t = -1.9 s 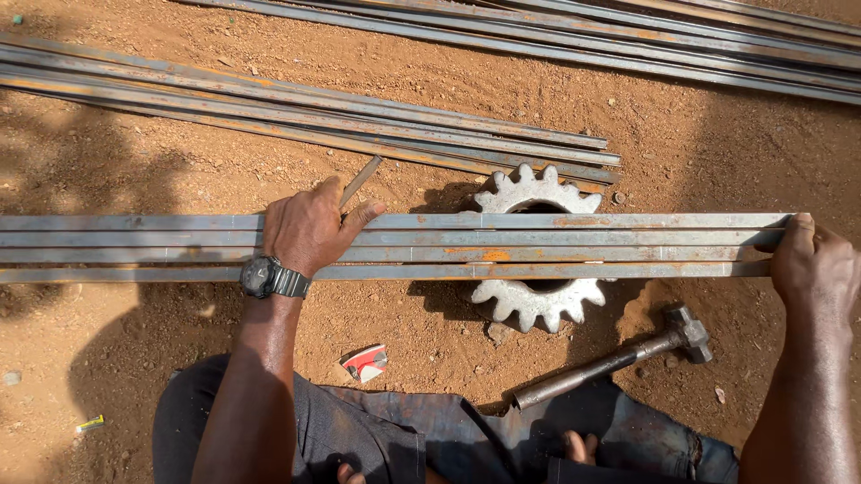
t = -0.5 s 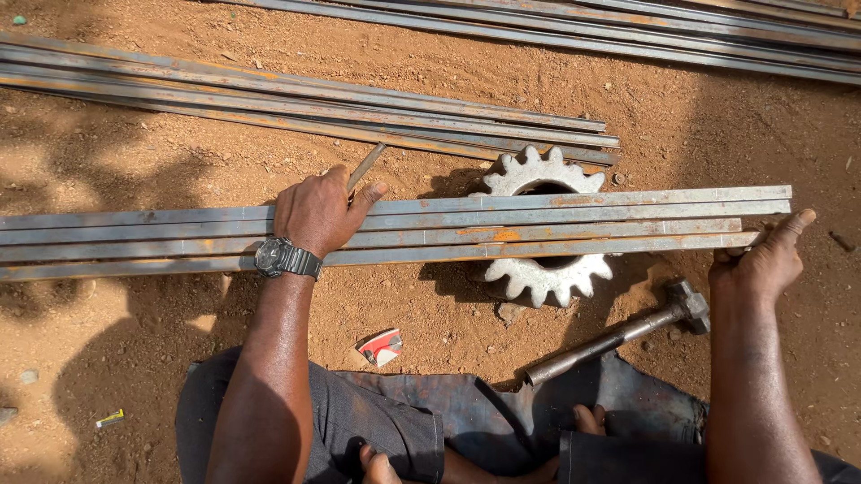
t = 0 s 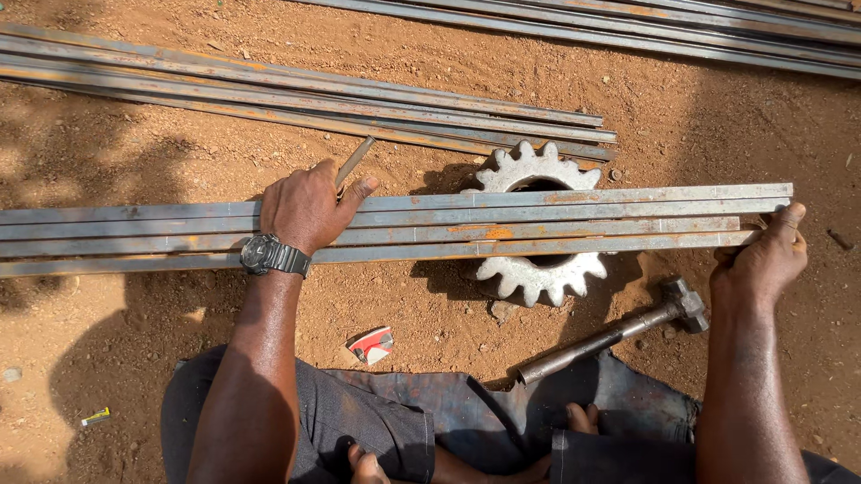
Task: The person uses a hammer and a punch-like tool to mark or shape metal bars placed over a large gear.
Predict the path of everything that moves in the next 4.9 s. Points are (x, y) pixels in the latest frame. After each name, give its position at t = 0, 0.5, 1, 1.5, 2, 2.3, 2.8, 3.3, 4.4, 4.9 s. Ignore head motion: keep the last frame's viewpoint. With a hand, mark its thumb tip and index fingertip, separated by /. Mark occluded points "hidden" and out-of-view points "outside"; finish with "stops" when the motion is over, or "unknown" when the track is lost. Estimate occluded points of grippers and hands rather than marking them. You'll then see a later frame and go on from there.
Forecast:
bundle of four long metal bars: (397, 227) (415, 223) (419, 227) (404, 229) (395, 233) (398, 233) (396, 230) (397, 230) (407, 230) (409, 229)
right hand: (805, 213)/(771, 221) (758, 214)/(756, 204) (748, 221)/(743, 211) (744, 224)/(746, 226) (756, 219)/(782, 203) (787, 218)/(814, 207) (801, 221)/(818, 212) (806, 218)/(808, 219) (801, 222)/(796, 219) (804, 222)/(802, 221)

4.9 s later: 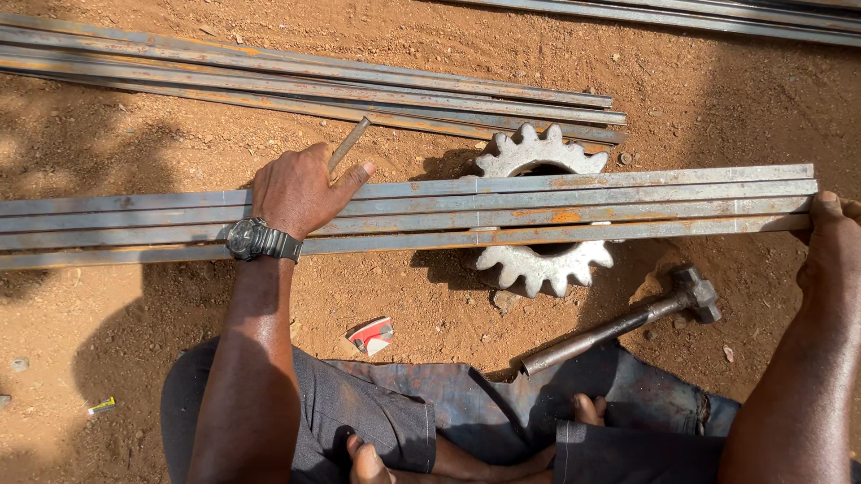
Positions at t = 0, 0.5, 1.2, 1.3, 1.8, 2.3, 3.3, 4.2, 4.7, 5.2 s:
bundle of four long metal bars: (404, 216) (408, 213) (373, 255) stops
thin steel punch: (344, 148) (342, 149) (317, 105) (363, 129) (448, 140) (443, 141) (467, 150) stops
metal-handled hammer: (627, 323) (627, 323) (642, 329) (650, 338) (725, 475) (610, 434) (604, 422) (627, 412) (607, 432) (608, 430)
left hand: (372, 172)/(326, 181) (366, 170)/(322, 182) (359, 132)/(353, 120) (399, 146)/(394, 133) (473, 163)/(469, 153) (473, 162)/(466, 152) (486, 173)/(476, 161) (493, 171)/(482, 159) (494, 176)/(480, 169) (494, 179)/(478, 174)
right hand: (828, 201)/(826, 200) (824, 199)/(825, 195) (603, 323)/(645, 333) (631, 316)/(635, 324) (674, 428)/(672, 427) (570, 410)/(585, 403) (567, 400)/(585, 378) (590, 361)/(631, 285) (573, 390)/(609, 328) (573, 390)/(606, 329)

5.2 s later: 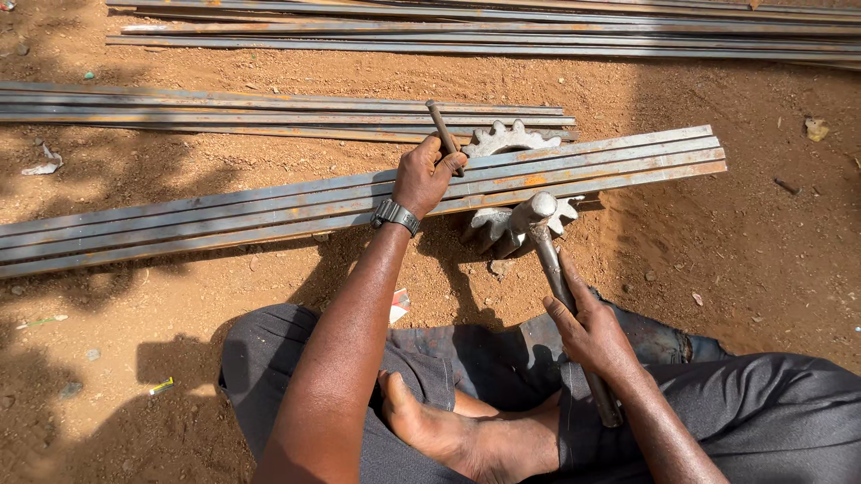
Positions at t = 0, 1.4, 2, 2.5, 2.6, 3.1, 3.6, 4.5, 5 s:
thin steel punch: (445, 136) (456, 145) (460, 148) (457, 148) (457, 148) (460, 146) (462, 149) (465, 154) (458, 157)
metal-handled hammer: (565, 296) (580, 294) (578, 296) (570, 286) (570, 287) (568, 287) (562, 289) (584, 279) (579, 290)
left hand: (465, 156)/(454, 157) (475, 168)/(464, 163) (477, 170)/(464, 162) (474, 166)/(464, 162) (473, 166)/(463, 162) (476, 167)/(463, 165) (475, 170)/(465, 163) (476, 171)/(466, 164) (477, 174)/(465, 171)
right hand: (547, 303)/(566, 257) (566, 298)/(586, 256) (561, 300)/(582, 258) (558, 298)/(582, 246) (558, 302)/(581, 249) (556, 302)/(577, 254) (553, 307)/(572, 256) (564, 275)/(582, 229) (565, 294)/(586, 251)

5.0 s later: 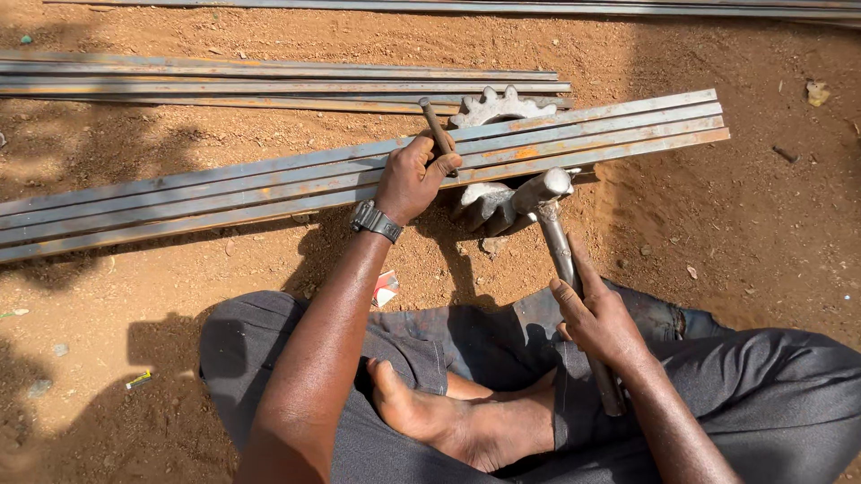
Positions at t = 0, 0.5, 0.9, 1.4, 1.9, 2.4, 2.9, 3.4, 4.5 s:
bundle of four long metal bars: (361, 172) (361, 172) (361, 172) (361, 172) (361, 172) (382, 175) (411, 149) (450, 148) (401, 161)
thin steel punch: (439, 136) (438, 136) (446, 138) (469, 153) (446, 129) (432, 128) (430, 121) (417, 152) (378, 155)
metal-handled hammer: (569, 280) (565, 278) (567, 280) (818, 253) (582, 255) (637, 248) (600, 229) stops
left hand: (460, 156)/(447, 152) (459, 157)/(448, 152) (463, 162)/(450, 155) (471, 172)/(462, 163) (452, 144)/(451, 141) (439, 203)/(411, 133) (429, 185)/(409, 130) (422, 205)/(395, 148) (380, 210)/(357, 168)
right hand: (554, 285)/(576, 238) (552, 287)/(574, 241) (556, 287)/(578, 242) (695, 232)/(765, 107) (569, 259)/(581, 225) (624, 235)/(620, 237) (780, 84)/(735, 100) (760, 47)/(681, 75) (655, 88)/(635, 90)

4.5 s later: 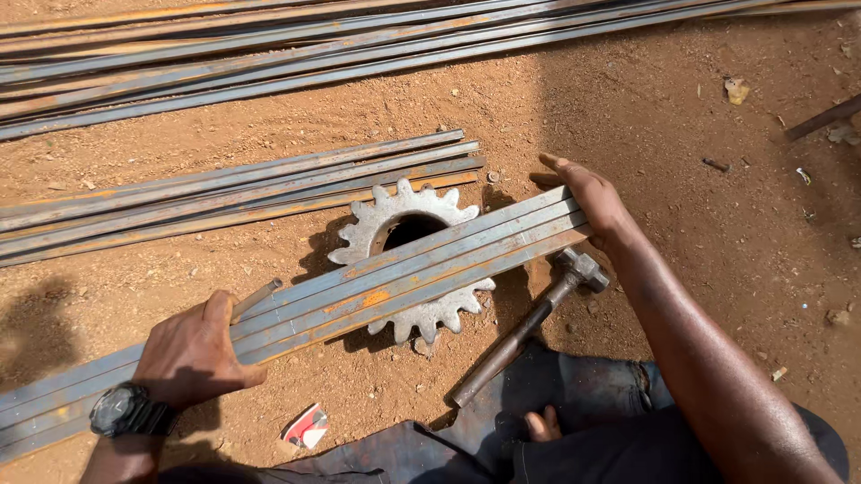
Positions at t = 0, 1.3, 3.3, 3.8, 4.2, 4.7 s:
bundle of four long metal bars: (269, 325) (194, 317) (145, 396) (175, 365) (156, 374) (153, 360)
thin steel punch: (252, 301) hidden hidden (329, 272) (324, 256) (322, 209)
metal-handled hammer: (533, 320) (533, 320) (533, 320) (533, 320) (533, 320) (553, 330)
left hand: (261, 376)/(229, 321) outside unknown
right hand: (566, 168)/(548, 161) (295, 455)/(302, 435) (420, 252)/(439, 175) (425, 227)/(441, 160) (430, 233)/(461, 158) (550, 332)/(582, 320)

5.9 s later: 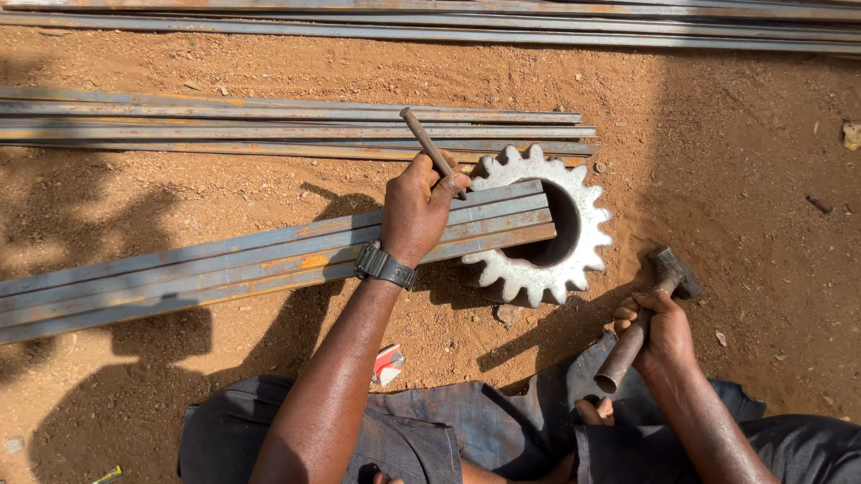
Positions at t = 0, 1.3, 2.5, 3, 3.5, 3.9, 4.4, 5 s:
thin steel punch: (433, 152) (467, 157) (451, 158) (461, 163) (468, 173) (457, 154) (458, 167) (470, 169)
metal-handled hammer: (646, 320) (606, 195) (624, 350) (624, 352) (851, 229) (627, 341) (617, 355) (617, 354)
left hand: (466, 177)/(455, 168) (462, 178)/(457, 171) (475, 190)/(468, 176) (476, 196)/(465, 183) (474, 195)/(463, 190) (479, 186)/(472, 177) (481, 200)/(475, 188) (486, 205)/(475, 191)
right hand: (640, 300)/(644, 296) (612, 218)/(666, 88) (605, 362)/(636, 302) (601, 357)/(633, 300) (683, 305)/outside (605, 346)/(635, 279) (595, 361)/(628, 298) (594, 358)/(628, 299)

